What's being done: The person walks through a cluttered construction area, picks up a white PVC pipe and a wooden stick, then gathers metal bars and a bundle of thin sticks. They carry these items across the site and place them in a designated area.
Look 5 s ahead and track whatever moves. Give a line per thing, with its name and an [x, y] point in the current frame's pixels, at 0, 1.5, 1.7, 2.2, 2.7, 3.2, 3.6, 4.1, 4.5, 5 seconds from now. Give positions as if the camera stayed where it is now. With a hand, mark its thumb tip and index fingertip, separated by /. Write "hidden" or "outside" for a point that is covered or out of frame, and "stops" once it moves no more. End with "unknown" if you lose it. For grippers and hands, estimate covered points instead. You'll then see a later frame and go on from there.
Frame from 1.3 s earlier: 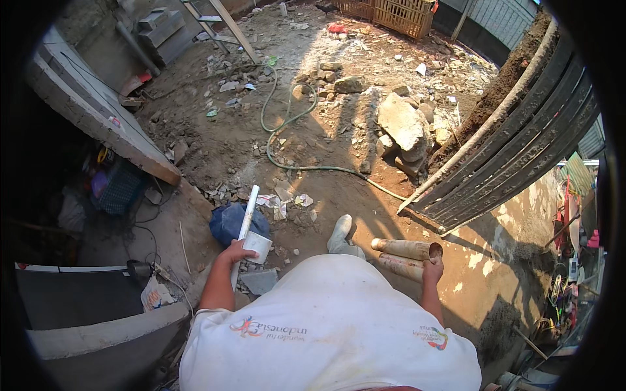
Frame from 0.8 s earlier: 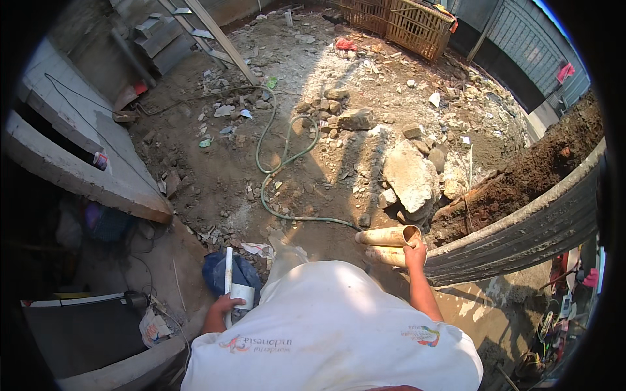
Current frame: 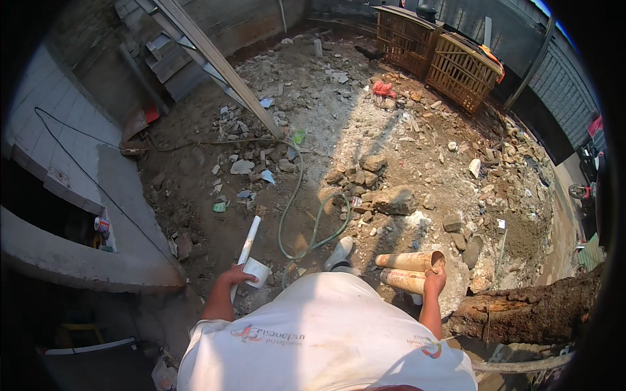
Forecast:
long stained PVC pipe: [410, 261] [380, 98] [367, 82] [339, 35] [324, 38] [313, 29] [299, 13] [300, 15] [294, 15] [287, 14]
short stained PVC pipe: [403, 281] [398, 142] [381, 126] [352, 71] [339, 74] [327, 61] [310, 40] [312, 41] [301, 39] [288, 33]
thin white PVC pipe: [245, 256] [274, 138] [260, 138] [245, 128] [239, 105] [233, 96] [235, 85] [232, 76] [233, 72] [235, 54]
white PVC coupling: [256, 273] [287, 141] [272, 143] [256, 130] [249, 106] [242, 97] [242, 86] [240, 75] [240, 71] [244, 52]
left hand: [256, 281]/[245, 266] [283, 85]/[280, 89] [275, 83]/[276, 89] [261, 69]/[260, 75] [253, 50]/[251, 56] [251, 45]/[249, 51] [251, 36]/[248, 42] [246, 29]/[245, 35] [250, 30]/[248, 34] [255, 20]/[252, 26]
right hand: [427, 272]/[430, 272] [396, 103]/[397, 102] [381, 87]/[381, 86] [352, 41]/[353, 41] [334, 39]/[335, 38] [320, 29]/[320, 29] [307, 15]/[308, 15] [305, 16]/[306, 15] [298, 15]/[298, 14] [294, 15]/[298, 16]

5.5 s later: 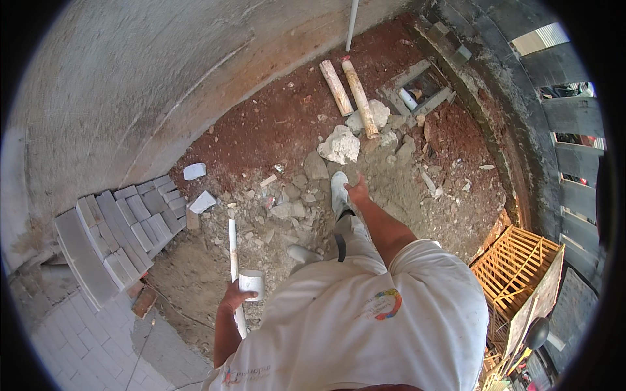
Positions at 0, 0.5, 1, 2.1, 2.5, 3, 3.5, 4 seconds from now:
long stained PVC pipe: [360, 98] [360, 98] [360, 98] [358, 89] [363, 88] [366, 75] stops
thin white PVC pipe: [235, 277] [278, 206] [315, 101] [318, 96] stops
white PVC coupling: [251, 285] [297, 212] [333, 91] [289, 91] stops
left hand: [255, 295]/[247, 280] [297, 222]/[283, 208] [317, 103]/[293, 103] [359, 241]/[343, 239] [360, 236]/[345, 233] [360, 237]/[344, 233] [358, 235]/[345, 231] [369, 228]/[360, 226]
right hand: [344, 183]/[359, 170] [349, 202]/[354, 189] [409, 190]/[414, 182] [365, 128]/[381, 115] [370, 123]/[381, 115] [387, 112]/[393, 100] [383, 124]/[386, 114] [407, 157]/[404, 146]

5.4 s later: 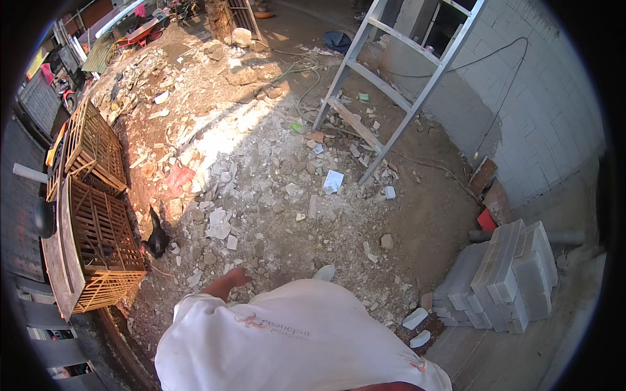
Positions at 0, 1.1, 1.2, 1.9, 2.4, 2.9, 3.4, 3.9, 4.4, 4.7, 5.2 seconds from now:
left hand: [250, 281]/[247, 278] outside outside outside outside outside outside [262, 15]/[261, 15] [262, 15]/[261, 15] [267, 12]/[266, 12] [272, 12]/[270, 13]
right hand: [373, 333]/[374, 331] [355, 174]/[357, 176] [354, 171]/[356, 173] [329, 70]/[334, 72] [320, 50]/[323, 52] [329, 69]/[330, 72] [342, 45]/[343, 48] [324, 39]/[327, 42] [319, 32]/[322, 35] [320, 31]/[321, 33] [323, 18]/[325, 20]

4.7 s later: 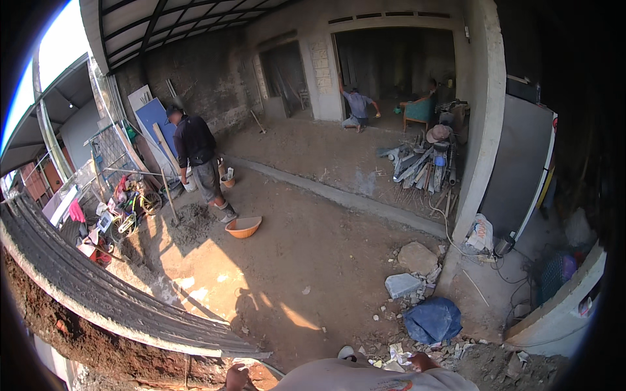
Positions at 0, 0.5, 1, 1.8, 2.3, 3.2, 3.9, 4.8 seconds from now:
dark grey rubber boot: hidden [384, 146] [384, 146] [384, 146] [384, 146] [384, 146] [384, 146] [406, 148]
left hand: [252, 368]/[250, 365] [261, 328]/[258, 327] [252, 273]/[251, 272] [279, 215]/[279, 216] [292, 185]/[292, 187] [346, 144]/[346, 145] [376, 140]/[376, 141] [396, 154]/[398, 151]
right hand: [408, 358]/[410, 358] [398, 301]/[400, 299] [369, 285]/[375, 285] [370, 211]/[375, 214] [363, 198]/[367, 202] [390, 164]/[394, 167] [404, 154]/[408, 159] [395, 157]/[398, 161]

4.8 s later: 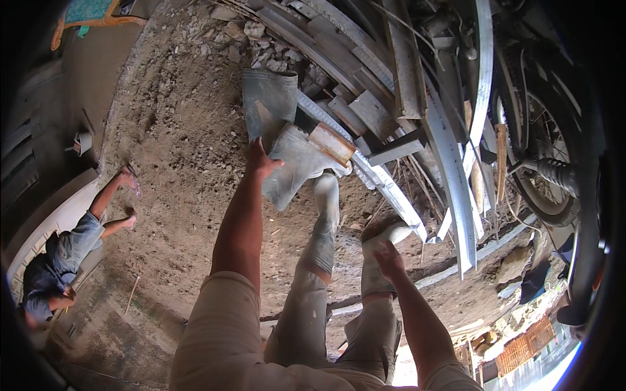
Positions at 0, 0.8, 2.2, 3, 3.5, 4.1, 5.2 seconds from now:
dark grey rubber boot: [268, 105] [267, 115] [224, 210] stops
light grey rubber boot: [298, 164] [294, 172] [267, 228] stops
rusty metal channel: [405, 59] [405, 59] [409, 130] [380, 183] [347, 266] [336, 345] [311, 184]
long grey metal channel: [445, 156] [445, 156] [445, 156] [425, 158] [394, 177] [397, 154] [391, 188]
left hand: [285, 164]/[260, 135] [276, 166]/[263, 144] [386, 146]/[396, 146] [341, 215]/[357, 214] [283, 313]/[299, 285] [263, 377]/[254, 331] [325, 204]/[312, 183]
right hand: [373, 253]/[381, 239] [421, 137]/[438, 125] [377, 267]/[419, 231] [439, 218]/[460, 197] [413, 266]/[435, 235] [427, 273]/[446, 245] [402, 326]/[425, 296]

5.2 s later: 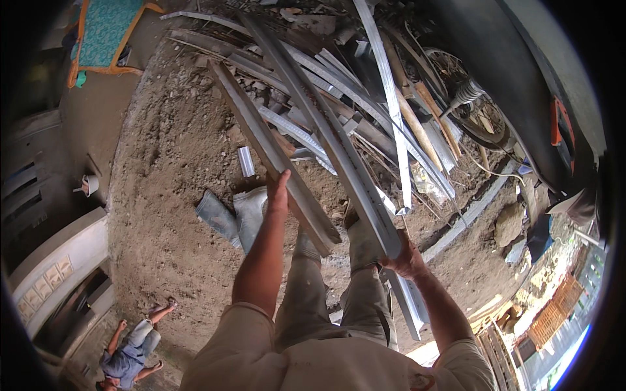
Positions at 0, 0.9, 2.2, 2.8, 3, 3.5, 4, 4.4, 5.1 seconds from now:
rusty metal channel: [275, 159] [309, 152] [339, 169] [336, 182] [311, 198] [305, 210] [298, 203] [307, 206] [316, 211]
long grey metal channel: [340, 156] [335, 163] [354, 169] [348, 164] [323, 179] [305, 188] [300, 180] [309, 187] [320, 197]
shiny silver metal strip: [391, 98] [391, 98] [391, 98] [391, 98] [391, 98] [391, 98] [391, 98] [391, 98] [451, 140]
left hand: [287, 171]/[279, 164] [343, 186]/[313, 177] [344, 163]/[336, 159] [348, 195]/[347, 193] [340, 221]/[338, 216] [318, 220]/[315, 211] [311, 214]/[313, 209] [313, 215]/[311, 208] [320, 215]/[315, 205]
right hand: [379, 262]/[394, 234] [366, 247]/[385, 232] [376, 209]/[387, 195] [380, 238]/[384, 227] [367, 269]/[382, 246] [361, 186]/[377, 170] [365, 185]/[370, 179] [400, 142]/[418, 131] [452, 186]/[461, 175]

